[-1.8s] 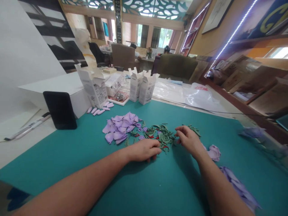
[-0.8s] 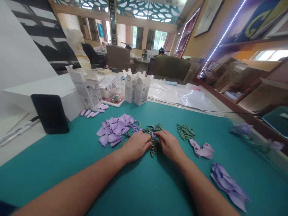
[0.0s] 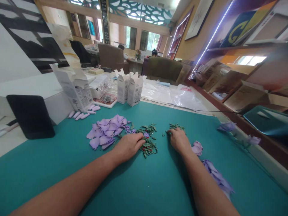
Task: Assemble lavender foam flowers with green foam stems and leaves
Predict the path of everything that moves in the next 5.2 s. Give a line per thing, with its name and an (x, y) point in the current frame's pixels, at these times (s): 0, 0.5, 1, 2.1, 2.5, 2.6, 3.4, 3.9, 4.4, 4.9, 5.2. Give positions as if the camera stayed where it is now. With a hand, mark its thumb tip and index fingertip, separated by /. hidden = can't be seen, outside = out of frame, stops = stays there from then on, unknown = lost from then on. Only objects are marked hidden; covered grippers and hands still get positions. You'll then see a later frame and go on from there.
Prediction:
short green stem tube: (168, 132) (164, 136) (157, 134) (153, 133) stops
left hand: (144, 141)/(141, 145) (145, 142)/(142, 146) (145, 142)/(143, 146) (146, 139)/(147, 140) (145, 138)/(147, 140) (145, 138)/(147, 139) (144, 139)/(148, 139) (144, 139)/(147, 141) (144, 139)/(144, 145) stops
right hand: (172, 134)/(168, 131) (168, 136)/(166, 137) (159, 134)/(158, 135) (156, 131)/(156, 130) (156, 130)/(156, 131) (156, 131)/(156, 130) (154, 132)/(154, 131) (154, 131)/(156, 131) (153, 132)/(155, 130) (149, 134)/(154, 128) (149, 134)/(154, 128)

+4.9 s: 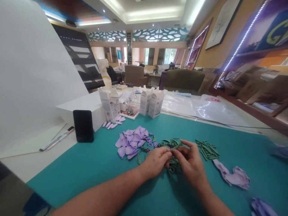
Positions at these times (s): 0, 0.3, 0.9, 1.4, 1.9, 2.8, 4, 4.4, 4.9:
short green stem tube: (177, 146) (177, 147) (174, 146) (173, 144) (172, 143) (173, 145) (169, 145) (169, 145) (172, 147)
left hand: (171, 154)/(170, 162) (171, 154)/(170, 162) (171, 152)/(170, 160) (171, 153)/(173, 153) (170, 147)/(169, 155) (173, 155)/(171, 157) (167, 158)/(172, 149) (168, 155)/(173, 152) (171, 150)/(174, 157)
right hand: (175, 149)/(180, 142) (175, 149)/(180, 142) (175, 152)/(178, 142) (176, 151)/(177, 139) (173, 152)/(174, 140) (178, 148)/(177, 139) (190, 142)/(189, 140) (189, 144)/(187, 142) (185, 146)/(182, 145)

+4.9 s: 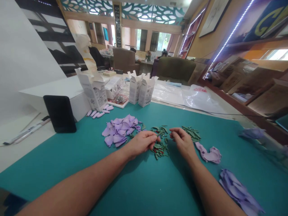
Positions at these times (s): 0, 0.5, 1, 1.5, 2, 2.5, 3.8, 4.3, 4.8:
long green flower stem: (156, 137) (154, 135) (154, 134) (152, 134) (148, 130) (150, 130) (158, 138) stops
short green stem tube: (159, 133) (158, 132) (158, 130) (155, 129) (151, 125) (153, 126) hidden hidden hidden
small green stem connector: hidden hidden hidden hidden hidden (161, 149) (164, 135) stops
left hand: (158, 137)/(160, 143) (156, 138)/(160, 140) (157, 135)/(159, 139) (152, 142)/(159, 134) (150, 137)/(154, 129) (152, 138)/(155, 131) (159, 139)/(161, 144) (160, 140)/(160, 147) (160, 140)/(161, 147)
right hand: (172, 132)/(169, 131) (172, 132)/(170, 131) (170, 135)/(165, 135) (170, 136)/(165, 135) (164, 141)/(163, 143) (164, 150)/(163, 154) (166, 134)/(165, 134) (164, 134)/(164, 136) (163, 135)/(164, 137)

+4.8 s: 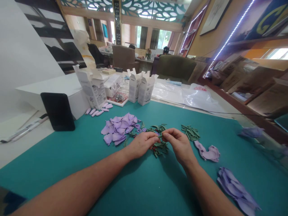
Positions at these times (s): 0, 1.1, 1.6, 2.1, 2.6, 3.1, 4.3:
long green flower stem: (158, 137) (157, 137) (156, 139) (152, 142) (150, 142) (148, 145) (156, 139)
short green stem tube: hidden hidden hidden hidden (184, 128) (183, 134) (162, 138)
left hand: (159, 138)/(160, 145) (158, 139)/(156, 147) (159, 138)/(156, 146) (159, 133)/(159, 141) (159, 136)/(161, 139) (157, 139)/(161, 137) (160, 139)/(155, 143)
right hand: (163, 133)/(163, 135) (162, 134)/(162, 137) (165, 130)/(161, 132) (163, 132)/(159, 132) (187, 133)/(183, 128) (187, 138)/(183, 132) (162, 137)/(162, 137)

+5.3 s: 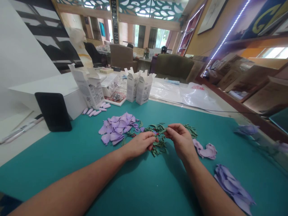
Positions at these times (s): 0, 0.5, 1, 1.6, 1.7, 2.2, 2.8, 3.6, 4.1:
left hand: (157, 138)/(159, 143) (157, 139)/(159, 145) (156, 139)/(157, 146) (156, 139)/(157, 147) (157, 139)/(157, 147) (156, 139)/(155, 146) (155, 139)/(152, 147) (156, 142)/(157, 145) (157, 140)/(157, 147)
right hand: (167, 128)/(169, 127) (166, 128)/(169, 128) (164, 129)/(169, 128) (163, 129)/(168, 129) (162, 129)/(168, 129) (162, 130)/(168, 129) (161, 131)/(167, 130) (165, 129)/(166, 129) (169, 126)/(171, 127)

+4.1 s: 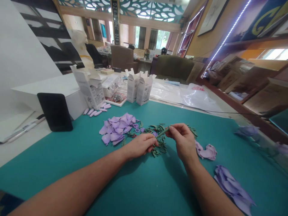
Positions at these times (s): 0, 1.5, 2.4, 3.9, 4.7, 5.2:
long green flower stem: (155, 139) (147, 150) (141, 138) (146, 136) (149, 138) (149, 137)
short green stem tube: (163, 132) (161, 133) (151, 121) (154, 125) (156, 131) (156, 131)
left hand: (157, 140)/(157, 148) (156, 142)/(161, 142) (149, 130)/(152, 129) (152, 133)/(155, 133) (152, 139)/(157, 136) (152, 138)/(157, 136)
right hand: (169, 127)/(171, 128) (165, 129)/(166, 130) (155, 147)/(154, 151) (154, 146)/(153, 149) (156, 144)/(154, 147) (157, 143)/(155, 145)

